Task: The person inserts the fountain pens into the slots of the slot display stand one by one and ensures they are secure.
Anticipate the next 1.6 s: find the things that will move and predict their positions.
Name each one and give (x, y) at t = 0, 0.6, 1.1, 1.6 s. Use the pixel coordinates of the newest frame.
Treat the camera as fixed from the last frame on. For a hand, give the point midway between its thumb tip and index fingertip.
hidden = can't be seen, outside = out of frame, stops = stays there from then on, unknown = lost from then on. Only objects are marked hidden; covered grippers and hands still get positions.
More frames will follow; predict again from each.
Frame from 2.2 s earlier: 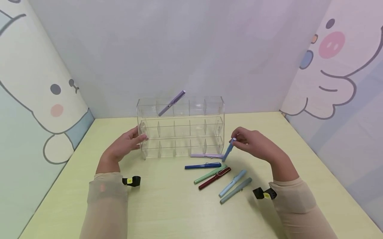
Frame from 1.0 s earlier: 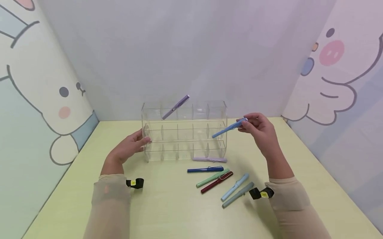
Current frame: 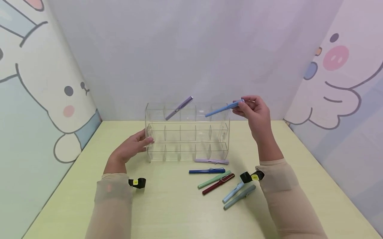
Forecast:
medium blue fountain pen: (224, 108) (213, 98) (201, 106) (196, 109)
right hand: (242, 100) (228, 88) (215, 96) (210, 100)

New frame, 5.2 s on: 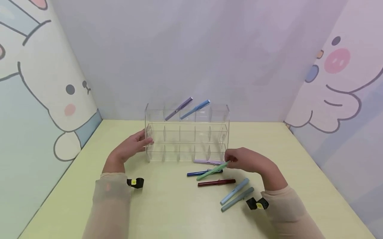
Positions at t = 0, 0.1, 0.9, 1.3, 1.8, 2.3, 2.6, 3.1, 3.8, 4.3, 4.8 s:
light green fountain pen: (212, 171) (215, 169) (230, 136) (238, 124) (242, 119) (239, 108) (233, 103) (224, 105) (213, 110) stops
right hand: (228, 167) (228, 163) (246, 130) (257, 123) (263, 120) (259, 104) (251, 96) (239, 97) (227, 103) (225, 105) (236, 100)

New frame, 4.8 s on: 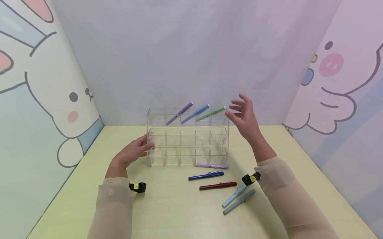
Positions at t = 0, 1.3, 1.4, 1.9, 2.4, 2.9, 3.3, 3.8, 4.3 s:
pale lilac fountain pen: (212, 165) (212, 165) (212, 165) (212, 165) (212, 166) (214, 165) (219, 160) (223, 158) (222, 142)
right hand: (234, 103) (248, 130) (245, 134) (231, 162) (227, 173) (231, 169) (234, 160) (232, 151) (235, 136)

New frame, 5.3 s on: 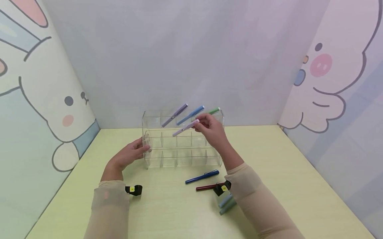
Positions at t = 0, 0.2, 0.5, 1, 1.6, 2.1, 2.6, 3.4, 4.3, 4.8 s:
pale lilac fountain pen: (186, 128) (182, 132) (178, 134) stops
dark blue fountain pen: (202, 177) (202, 177) (202, 177) (202, 177) (202, 177) (202, 177) (202, 177) (202, 177) (202, 173) (200, 168)
right hand: (194, 122) (190, 125) (186, 128) (182, 131) (188, 127) (219, 125) (234, 140) (216, 174) (217, 174) (210, 164)

